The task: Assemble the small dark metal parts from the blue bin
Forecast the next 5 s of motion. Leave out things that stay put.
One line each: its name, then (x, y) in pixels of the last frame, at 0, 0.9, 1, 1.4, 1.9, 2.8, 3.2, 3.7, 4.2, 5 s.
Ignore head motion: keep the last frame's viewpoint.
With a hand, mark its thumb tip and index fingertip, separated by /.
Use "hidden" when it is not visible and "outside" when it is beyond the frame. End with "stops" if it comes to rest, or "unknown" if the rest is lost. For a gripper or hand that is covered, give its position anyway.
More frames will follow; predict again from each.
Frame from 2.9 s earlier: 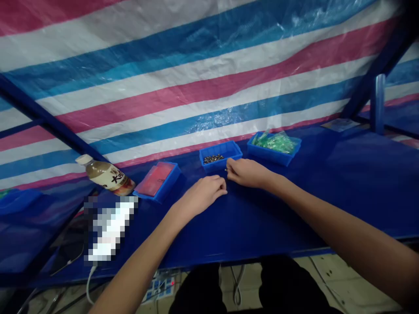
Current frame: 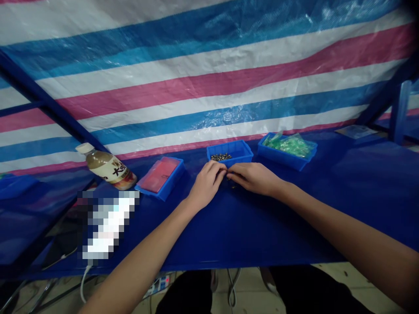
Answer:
small dark metal fastener: (227, 172) (235, 154) (235, 154) hidden hidden hidden hidden hidden hidden hidden
small dark metal fastener: hidden hidden hidden hidden (225, 169) (227, 173) (237, 156) hidden hidden hidden
left hand: (224, 172)/(228, 172) (237, 184)/(236, 175) (242, 192)/(239, 181) (238, 188)/(240, 183) (226, 173)/(226, 169) (226, 171)/(223, 181) (227, 175)/(228, 172) (229, 181)/(230, 180) (227, 173)/(225, 167) (228, 173)/(226, 173)
right hand: (230, 177)/(231, 178) (241, 158)/(237, 158) (243, 156)/(239, 156) (243, 157)/(241, 150) (231, 176)/(231, 178) (231, 176)/(231, 180) (243, 158)/(240, 159) (246, 157)/(244, 158) (233, 170)/(230, 172) (231, 173)/(228, 174)

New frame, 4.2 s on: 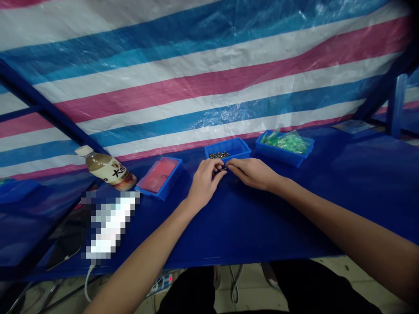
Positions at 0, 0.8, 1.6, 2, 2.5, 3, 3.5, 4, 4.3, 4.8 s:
small dark metal fastener: (225, 167) (224, 168) (238, 152) hidden hidden hidden hidden hidden hidden hidden
left hand: (225, 172)/(223, 166) (226, 171)/(224, 172) (236, 187)/(239, 180) (240, 189)/(238, 182) (231, 182)/(230, 181) (220, 171)/(222, 169) (224, 171)/(226, 170) (223, 169)/(222, 178) stops
right hand: (231, 169)/(228, 171) (229, 172)/(227, 173) (243, 153)/(241, 152) (238, 156)/(236, 150) (231, 169)/(225, 168) (229, 172)/(227, 175) stops

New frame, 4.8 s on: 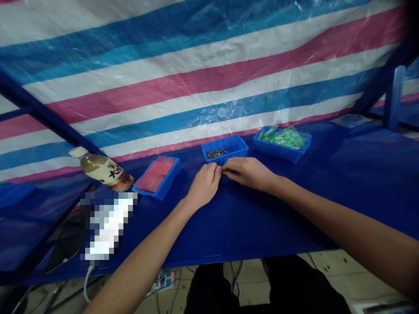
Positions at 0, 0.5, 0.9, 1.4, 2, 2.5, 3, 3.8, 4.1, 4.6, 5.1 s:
small dark metal fastener: (222, 169) (228, 153) (234, 150) hidden hidden hidden hidden hidden hidden hidden hidden
left hand: (221, 168)/(220, 177) (228, 174)/(228, 174) (235, 186)/(240, 180) (234, 185)/(237, 180) (231, 182)/(227, 178) (228, 176)/(227, 172) (227, 176)/(229, 170) (224, 173)/(225, 171) (226, 173)/(225, 169) stops
right hand: (227, 174)/(226, 175) (233, 156)/(231, 155) (239, 151)/(239, 151) (230, 161)/(230, 157) (233, 173)/(232, 172) (228, 172)/(220, 162) (226, 171)/(216, 157) (224, 170)/(219, 164) (225, 168)/(231, 178) (226, 169)/(228, 176) (225, 170)/(227, 175)

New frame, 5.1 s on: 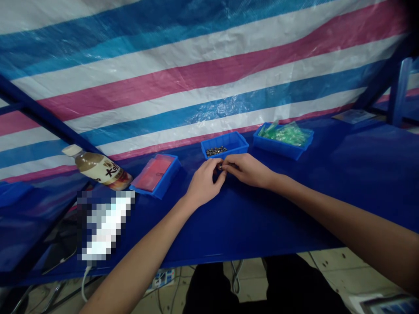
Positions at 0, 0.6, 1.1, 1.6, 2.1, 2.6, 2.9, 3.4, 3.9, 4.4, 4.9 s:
small dark metal fastener: (221, 167) (222, 167) (223, 167) (223, 169) (223, 169) (222, 166) (223, 167) (223, 167) (223, 167) (222, 165) (229, 160)
left hand: (225, 172)/(226, 165) (221, 167)/(222, 172) (221, 167)/(221, 172) (220, 167)/(221, 172) (222, 168)/(222, 175) (221, 167)/(221, 171) (221, 167)/(222, 171) (222, 167)/(222, 172) (221, 166)/(221, 172) (221, 168)/(224, 168) (223, 168)/(225, 166)
right hand: (225, 168)/(226, 173) (225, 170)/(228, 174) (226, 171)/(227, 174) (226, 174)/(227, 176) (226, 172)/(228, 174) (225, 170)/(226, 175) (225, 170)/(229, 176) (227, 171)/(230, 174) (226, 169)/(225, 171) (226, 168)/(224, 169) (232, 162)/(232, 161)

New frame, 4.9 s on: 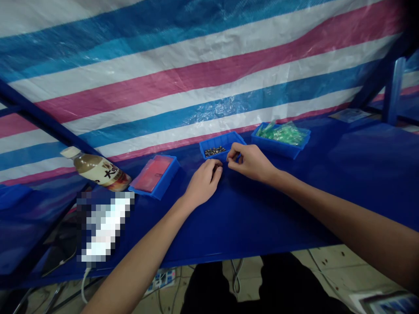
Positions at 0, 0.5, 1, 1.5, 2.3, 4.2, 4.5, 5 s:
blue plastic bag bin: (155, 177) (155, 177) (155, 177) (155, 177) (155, 177) (182, 156) (181, 156) (180, 160)
stack of pink plastic bags: (152, 174) (152, 174) (152, 174) (152, 174) (152, 174) (182, 151) (181, 153) (206, 168)
pile of small dark metal parts: (214, 152) (214, 152) (214, 152) (214, 152) (214, 152) (221, 147) (223, 148) (220, 151)
left hand: (221, 169)/(224, 166) (222, 169)/(224, 167) (222, 170)/(224, 167) (222, 169)/(224, 167) (222, 170)/(224, 168) (184, 165)/(160, 148) (186, 172)/(154, 155) (181, 180)/(191, 159)
right hand: (231, 162)/(231, 161) (249, 139)/(246, 140) (256, 134)/(254, 135) (239, 145)/(235, 147) (239, 146)/(235, 149) (230, 160)/(242, 132) (229, 161)/(242, 135) (242, 167)/(222, 150)

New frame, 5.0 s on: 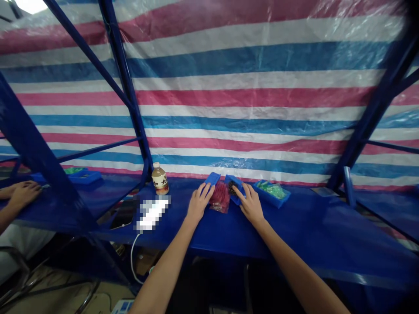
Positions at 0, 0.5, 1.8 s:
blue plastic parts bin: (235, 188) (233, 186) (242, 180)
blue plastic bag bin: (211, 185) (199, 182) (186, 188)
pile of small dark metal parts: (232, 188) hidden (234, 201)
left hand: (205, 198)/(215, 187) (195, 196)/(202, 181) (195, 199)/(181, 187)
right hand: (244, 203)/(234, 187) (246, 201)/(230, 188) (247, 190)/(255, 173)

